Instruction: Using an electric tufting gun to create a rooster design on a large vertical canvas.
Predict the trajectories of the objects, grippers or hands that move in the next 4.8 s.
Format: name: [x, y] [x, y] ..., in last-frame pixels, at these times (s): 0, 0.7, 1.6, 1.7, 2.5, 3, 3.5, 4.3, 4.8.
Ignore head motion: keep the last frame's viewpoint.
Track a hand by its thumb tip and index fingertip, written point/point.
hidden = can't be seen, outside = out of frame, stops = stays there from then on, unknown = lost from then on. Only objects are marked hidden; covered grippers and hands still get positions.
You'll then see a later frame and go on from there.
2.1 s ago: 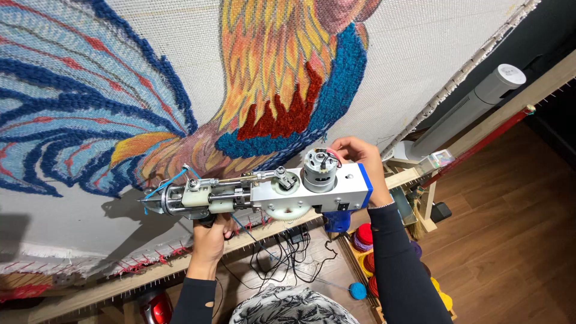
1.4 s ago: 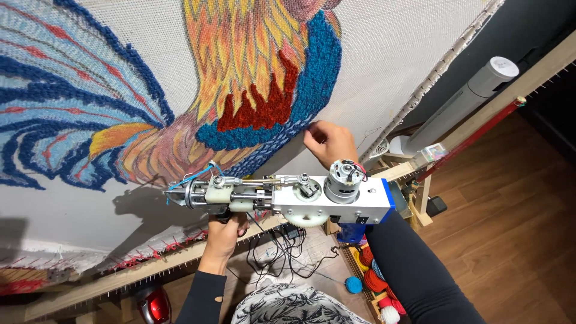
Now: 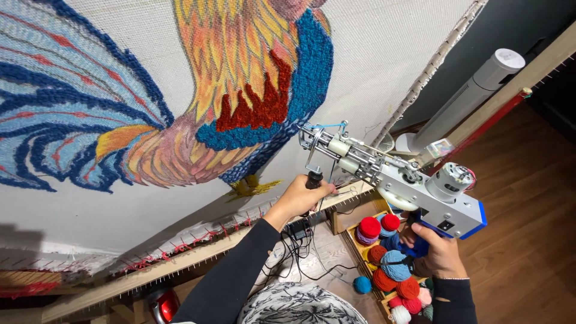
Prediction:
white and blue electric tufting gun: [405, 186] [409, 194] [399, 187] [394, 186] [366, 183] [368, 184] [373, 191] [401, 198] [416, 197]
blue yarn strand: [328, 180] [329, 191] [327, 185] [326, 184] [321, 175] [319, 175] [316, 175] [336, 194] [340, 195]
left hand: [331, 186]/[334, 194] [333, 176]/[334, 176] [323, 167]/[322, 171] [321, 165]/[318, 170] [305, 153]/[301, 161] [307, 149]/[305, 158] [310, 155]/[313, 154] [334, 168]/[334, 168] [344, 171]/[350, 170]
right hand: [415, 226]/[407, 217] [410, 235]/[406, 226] [399, 228]/[399, 232] [394, 228]/[392, 231] [357, 226]/[356, 225] [360, 223]/[355, 220] [365, 229]/[366, 229] [405, 247]/[402, 246] [419, 250]/[413, 242]

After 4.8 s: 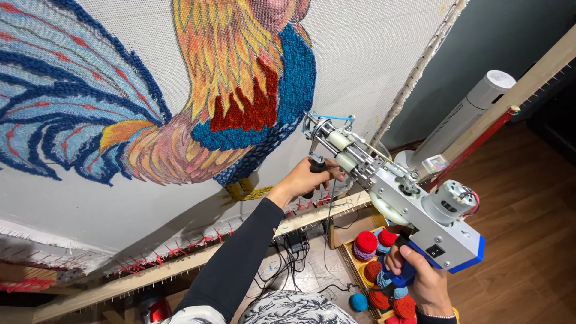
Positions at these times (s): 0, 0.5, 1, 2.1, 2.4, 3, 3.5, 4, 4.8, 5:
white and blue electric tufting gun: [401, 198] [390, 199] [381, 192] [360, 186] [371, 190] [399, 193] [423, 196] [423, 194] [427, 198] [426, 200]
blue yarn strand: [331, 196] [319, 200] [318, 194] [328, 196] [330, 197] [343, 192] [348, 194] [355, 194] stops
left hand: [335, 173]/[341, 173] [332, 183]/[327, 186] [327, 171]/[325, 170] [314, 151]/[311, 158] [322, 162]/[321, 160] [338, 167]/[338, 169] [328, 170]/[323, 140] [296, 124]/[292, 92] [299, 117]/[291, 94] [295, 111]/[287, 94]
right hand: [405, 249]/[400, 241] [394, 244]/[388, 235] [383, 236]/[380, 233] [354, 226]/[350, 220] [371, 235]/[371, 235] [404, 243]/[399, 238] [432, 247]/[418, 223] [432, 246]/[418, 220] [436, 251]/[424, 222] [435, 253]/[420, 227]

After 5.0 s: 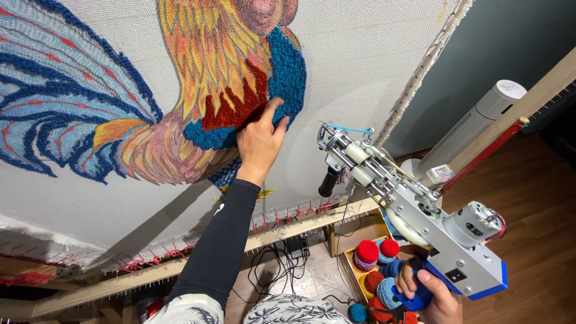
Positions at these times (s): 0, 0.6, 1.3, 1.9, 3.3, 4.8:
white and blue electric tufting gun: [419, 216] [393, 208] [390, 207] [386, 205] [398, 199] [374, 193]
blue yarn strand: [347, 207] [329, 205] [323, 210] [317, 210] [329, 197] hidden
left hand: [288, 119]/[280, 100] [321, 188]/[307, 157] [327, 185]/[326, 182] [328, 187]/[322, 190] [336, 172]/[335, 167] [329, 159]/[318, 162]
right hand: [425, 274]/[412, 244] [403, 262]/[390, 242] [401, 258]/[385, 240] [394, 255]/[378, 238] [403, 251]/[386, 233] [363, 237]/[358, 223]

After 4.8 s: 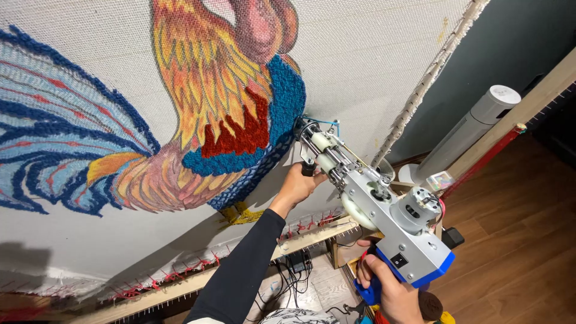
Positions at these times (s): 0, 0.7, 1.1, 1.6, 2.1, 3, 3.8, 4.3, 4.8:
white and blue electric tufting gun: [376, 209] [424, 217] [419, 216] [415, 214] [404, 215] [407, 217] [391, 205] [318, 186] [98, 234]
blue yarn strand: hidden [336, 217] [341, 214] [334, 215] [329, 222] [327, 224] [322, 225] [284, 232] [297, 266]
left hand: [327, 174]/[316, 177] [352, 186]/[354, 186] [347, 190]/[347, 183] [338, 191]/[341, 182] [331, 192]/[334, 188] [335, 195]/[336, 197] [320, 195]/[319, 202] [268, 203]/[267, 208] [70, 266]/[77, 261]
right hand: [369, 258]/[363, 243] [436, 279]/[410, 255] [436, 278]/[417, 254] [430, 277]/[405, 253] [425, 280]/[400, 254] [430, 278]/[404, 252] [468, 267]/[412, 238] [294, 260]/[303, 257] [420, 260]/[426, 258]

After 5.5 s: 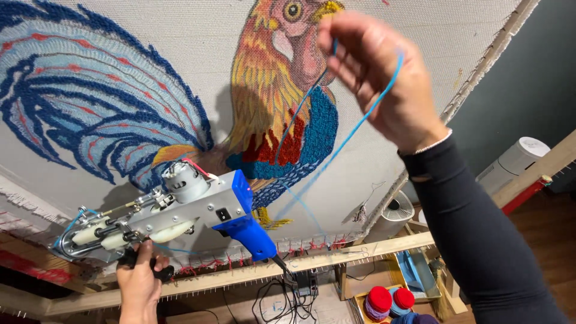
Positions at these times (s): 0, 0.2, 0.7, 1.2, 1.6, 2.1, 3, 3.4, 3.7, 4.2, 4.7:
white and blue electric tufting gun: [171, 219] [167, 222] [190, 209] [306, 198] [396, 208] [459, 226] [454, 224] [454, 224] [449, 224] [411, 219] [397, 222]
blue yarn strand: [356, 128] [316, 205] [306, 278] [274, 248] [314, 236] [359, 233] [351, 234] [356, 235] [354, 232] [345, 214] [340, 212]
left hand: [148, 243]/[148, 244] [144, 248]/[145, 245] [161, 232]/[162, 229] [251, 211]/[252, 211] [323, 202]/[330, 198] [381, 198]/[385, 200] [380, 196]/[382, 200] [380, 196]/[380, 201] [380, 193]/[379, 199] [352, 181]/[351, 179] [340, 177]/[334, 183]
right hand: [375, 35]/[337, 29] [319, 164]/[309, 168] [352, 252]/[348, 246] [354, 247]/[347, 226] [422, 254]/[404, 248] [475, 283]/[453, 268] [469, 278]/[448, 264] [468, 279]/[448, 265] [463, 282]/[443, 266] [398, 267]/[393, 255] [378, 271]/[375, 265]

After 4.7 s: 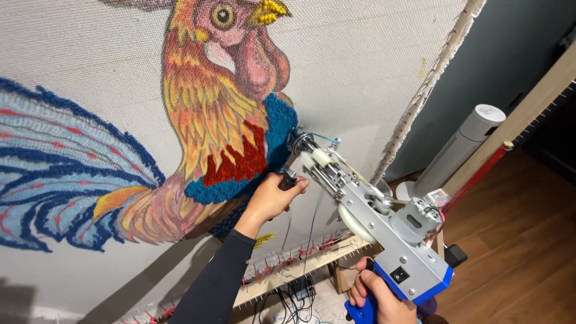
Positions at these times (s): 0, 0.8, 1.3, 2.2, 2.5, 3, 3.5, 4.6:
white and blue electric tufting gun: [373, 219] [366, 215] [368, 214] [431, 221] [433, 223] [423, 217] [413, 213] [390, 209]
blue yarn strand: [314, 219] [308, 205] [302, 210] [335, 232] [337, 234] [329, 234] [326, 230] [321, 213]
left hand: [307, 182]/[303, 188] [311, 173]/[310, 172] [318, 168]/[310, 179] [347, 196]/[354, 195] [348, 197]/[355, 196] [345, 203]/[345, 205] [344, 198]/[343, 197] [337, 178]/[331, 186]
right hand: [363, 274]/[359, 267] [358, 268]/[359, 254] [361, 270]/[365, 256] [444, 284]/[419, 262] [446, 287]/[420, 264] [438, 284]/[417, 261] [429, 279]/[409, 256] [392, 275]/[389, 250]

